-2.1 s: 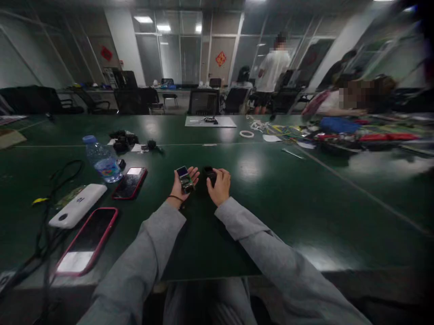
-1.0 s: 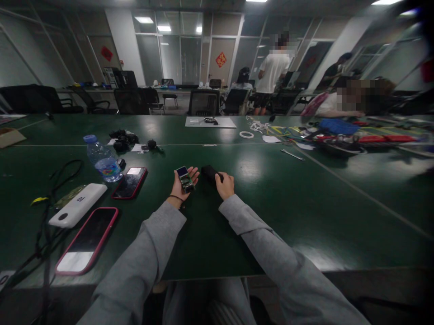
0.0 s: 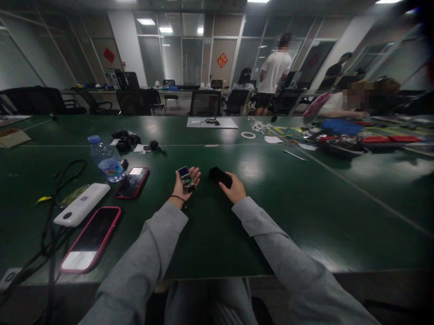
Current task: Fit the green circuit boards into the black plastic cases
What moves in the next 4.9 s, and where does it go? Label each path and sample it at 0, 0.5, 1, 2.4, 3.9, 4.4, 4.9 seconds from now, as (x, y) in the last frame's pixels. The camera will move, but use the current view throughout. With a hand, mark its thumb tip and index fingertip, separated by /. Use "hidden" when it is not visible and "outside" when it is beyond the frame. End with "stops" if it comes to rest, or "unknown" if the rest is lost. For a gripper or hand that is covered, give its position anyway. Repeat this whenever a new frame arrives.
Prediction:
green circuit board with small screen: (186, 179) (187, 179) (186, 179) (239, 179) hidden hidden hidden
black plastic case: (220, 178) (268, 189) (382, 217) (382, 217) (382, 217) hidden hidden
left hand: (179, 170)/(193, 167) (178, 170)/(192, 166) (178, 170)/(192, 167) (191, 166)/(206, 167) (192, 168)/(207, 170) stops

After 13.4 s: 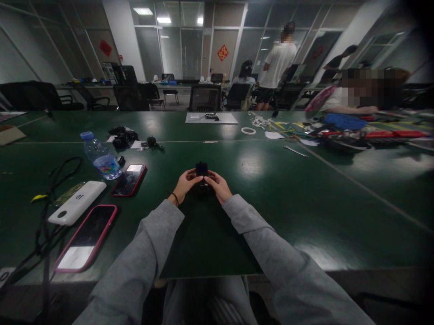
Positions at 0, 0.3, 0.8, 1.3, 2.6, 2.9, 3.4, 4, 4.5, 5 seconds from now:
green circuit board with small screen: (202, 176) (202, 176) (202, 176) (203, 176) (193, 178) (193, 178) (193, 177) (194, 177) (191, 176) (189, 175)
black plastic case: (202, 177) (202, 177) (202, 176) (203, 176) (193, 179) (193, 179) (193, 178) (194, 178) (195, 178) (213, 170)
left hand: (203, 177)/(197, 170) (203, 177)/(197, 170) (201, 175)/(198, 170) (201, 176)/(198, 170) (184, 167)/(202, 170) (184, 166)/(202, 170) (184, 167)/(201, 171) (183, 167)/(201, 171) (184, 168)/(203, 170) (180, 168)/(193, 167)
right hand: (205, 178)/(205, 171) (205, 178)/(205, 171) (206, 176)/(206, 170) (207, 176)/(206, 170) (198, 178)/(197, 174) (197, 182)/(199, 173) (193, 187)/(195, 178) (194, 187)/(198, 176) (194, 186)/(198, 172) (213, 174)/(218, 162)

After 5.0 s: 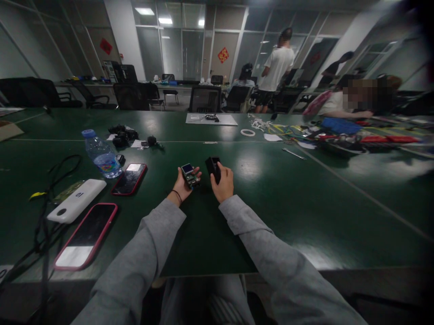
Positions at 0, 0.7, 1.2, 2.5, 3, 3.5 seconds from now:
black plastic case: (214, 170) (211, 174) (211, 175) hidden (369, 212) (369, 212)
right hand: (213, 174)/(218, 162) (213, 175)/(213, 170) (210, 175)/(216, 169) unknown

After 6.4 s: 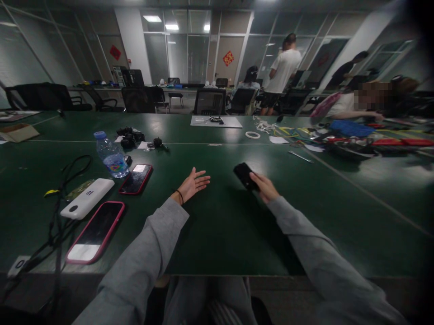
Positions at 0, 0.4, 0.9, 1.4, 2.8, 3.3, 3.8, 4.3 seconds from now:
black plastic case: (236, 184) (209, 178) stops
left hand: (196, 168)/(206, 172) (208, 180)/(206, 174) stops

